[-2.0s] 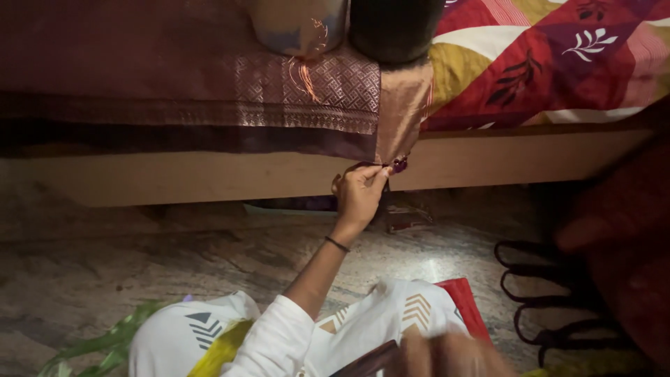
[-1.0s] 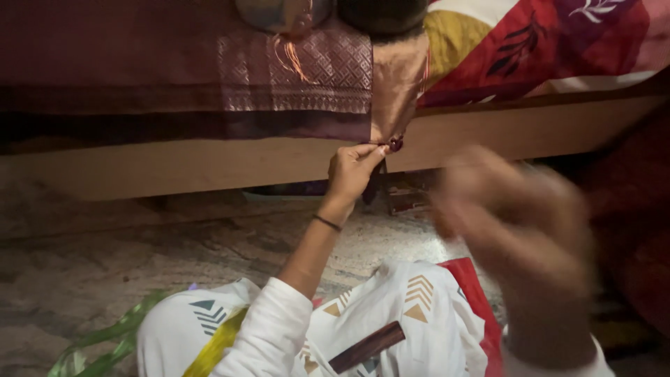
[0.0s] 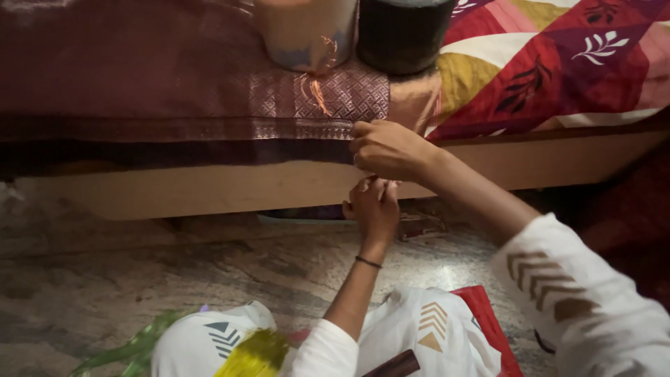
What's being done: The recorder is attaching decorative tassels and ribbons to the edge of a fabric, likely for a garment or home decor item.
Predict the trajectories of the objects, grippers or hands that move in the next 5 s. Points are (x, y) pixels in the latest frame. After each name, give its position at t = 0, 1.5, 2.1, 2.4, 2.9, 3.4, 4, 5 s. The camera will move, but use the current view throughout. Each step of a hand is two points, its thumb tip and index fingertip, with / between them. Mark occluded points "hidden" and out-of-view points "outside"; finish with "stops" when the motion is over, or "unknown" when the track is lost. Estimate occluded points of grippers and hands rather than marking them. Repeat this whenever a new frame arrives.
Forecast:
right hand: (365, 167)/(371, 164) (391, 174)/(386, 167) (402, 187)/(398, 180) (393, 189)/(390, 179) (394, 174)/(385, 167) (382, 167)/(376, 156) (405, 186)/(398, 176) (402, 171)/(398, 171)

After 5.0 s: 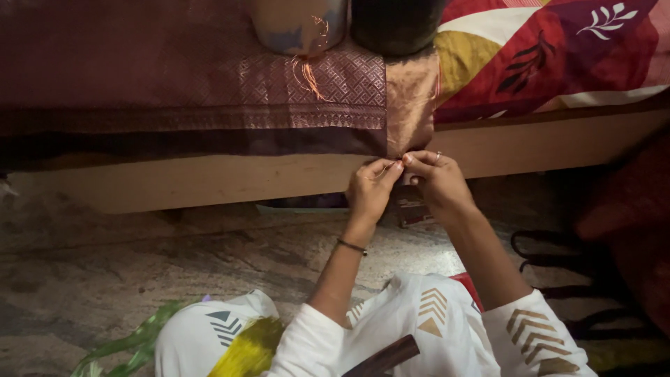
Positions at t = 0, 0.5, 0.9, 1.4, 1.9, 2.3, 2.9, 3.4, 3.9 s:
dark maroon thread bundle: (399, 186) (396, 191) (391, 198) (393, 194) (396, 190) (385, 196) (394, 192) (394, 192) (401, 179)
left hand: (400, 166)/(394, 165) (388, 161)/(392, 154) (398, 162)/(400, 158) (396, 159)/(394, 156) (388, 153)/(382, 156) (400, 161)/(400, 158) (394, 155)/(389, 153) (395, 157)/(392, 153) (396, 139)/(410, 151)
right hand: (408, 157)/(404, 158) (412, 158)/(408, 159) (410, 162)/(410, 162) (401, 166)/(406, 154) (412, 166)/(412, 167) (414, 162)/(412, 163) (403, 156)/(402, 147) (407, 162)/(405, 159) (423, 145)/(418, 142)

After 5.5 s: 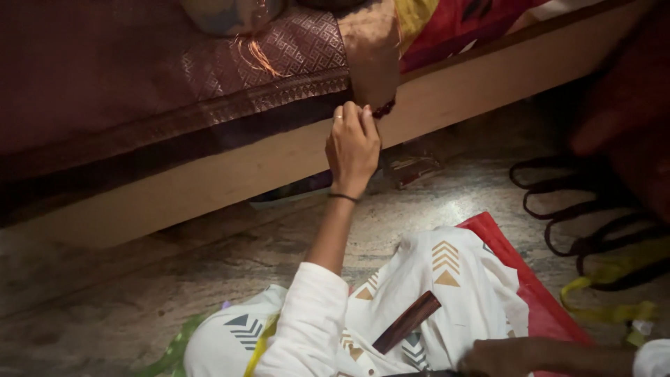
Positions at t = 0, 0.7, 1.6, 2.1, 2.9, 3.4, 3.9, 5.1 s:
maroon saree with copper border: (197, 75) (183, 73) (178, 78) (170, 78) (173, 89) (168, 85) stops
black-handled scissors: hidden (428, 188) (427, 183) (432, 185) (450, 169) (459, 143) (437, 132) (439, 136)
dark maroon thread bundle: hidden (360, 158) (360, 163) (356, 139) (366, 159) (358, 181) (361, 173) (357, 180)
left hand: (368, 106)/(359, 120) (337, 118)/(346, 125) (347, 124)/(352, 130) (338, 129)/(330, 121) (356, 125)/(366, 131) (355, 139)/(366, 137) (354, 142)/(367, 147) (351, 140)/(357, 144)

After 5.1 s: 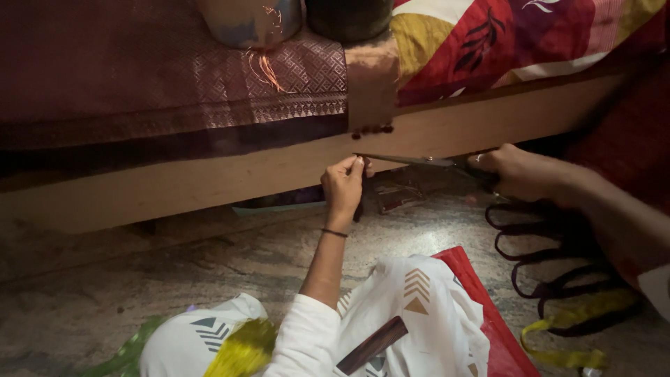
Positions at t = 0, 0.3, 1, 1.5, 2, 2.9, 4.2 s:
maroon saree with copper border: (199, 83) (199, 83) (199, 83) (199, 83) (199, 83) (202, 79) (214, 66)
dark maroon thread bundle: (360, 195) (363, 188) (361, 198) (395, 299) (398, 293) stops
left hand: (360, 156)/(364, 161) (357, 158)/(366, 160) (345, 167)/(357, 168) (299, 193)/(300, 194) (307, 189)/(305, 184) (362, 142)/(371, 154) (375, 143)/(387, 147)
right hand: (465, 202)/(472, 175) (478, 283)/(475, 266) (359, 237)/(366, 214) (428, 326)/(426, 314) (432, 290)/(430, 269) (404, 183)/(399, 171) (400, 156)/(409, 136)

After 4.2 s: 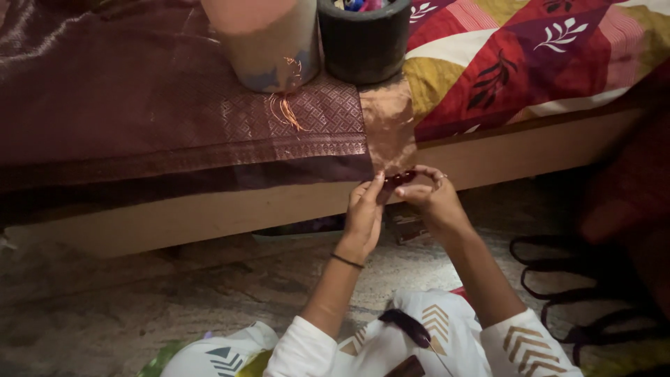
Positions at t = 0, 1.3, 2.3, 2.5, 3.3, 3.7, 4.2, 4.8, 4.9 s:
left hand: (379, 176)/(391, 180) (369, 168)/(405, 166) (369, 169)/(408, 158) (368, 168)/(413, 160) (358, 172)/(341, 156) (345, 154)/(343, 154) (343, 155)/(341, 154) (352, 179)/(354, 178) (355, 174)/(361, 175)
right hand: (404, 187)/(414, 167) (433, 165)/(436, 154) (449, 158)/(447, 153) (432, 164)/(428, 155) (403, 130)/(408, 123) (397, 110)/(402, 110) (400, 112)/(400, 113) (431, 144)/(426, 144) (422, 151)/(417, 149)

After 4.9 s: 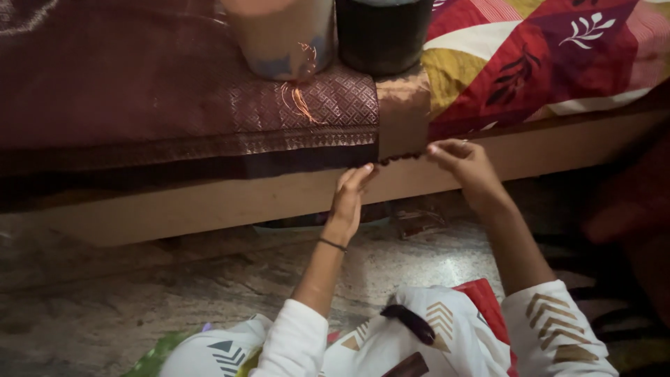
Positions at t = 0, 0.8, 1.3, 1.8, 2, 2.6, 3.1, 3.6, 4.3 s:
maroon saree with copper border: (230, 103) (227, 102) (234, 102) (236, 100) (238, 99) (201, 115) hidden hidden hidden
dark maroon thread bundle: (410, 320) (410, 320) (410, 320) (410, 320) (410, 320) (401, 296) (375, 301) (292, 361) outside
yellow silk thread bundle: (249, 363) (249, 363) (249, 363) (249, 363) (249, 363) (249, 363) (249, 363) (249, 363) outside
left hand: (366, 169)/(371, 170) (402, 181)/(407, 179) (414, 176)/(422, 170) (392, 168)/(420, 161) (373, 165)/(419, 158) (283, 234)/(283, 221) (162, 353)/(160, 339) outside outside
right hand: (435, 148)/(430, 146) (433, 155)/(427, 159) (446, 156)/(439, 158) (453, 158)/(445, 156) (464, 156)/(457, 154) (434, 319)/(443, 311) (365, 339)/(364, 326) outside (251, 350)/(242, 341)

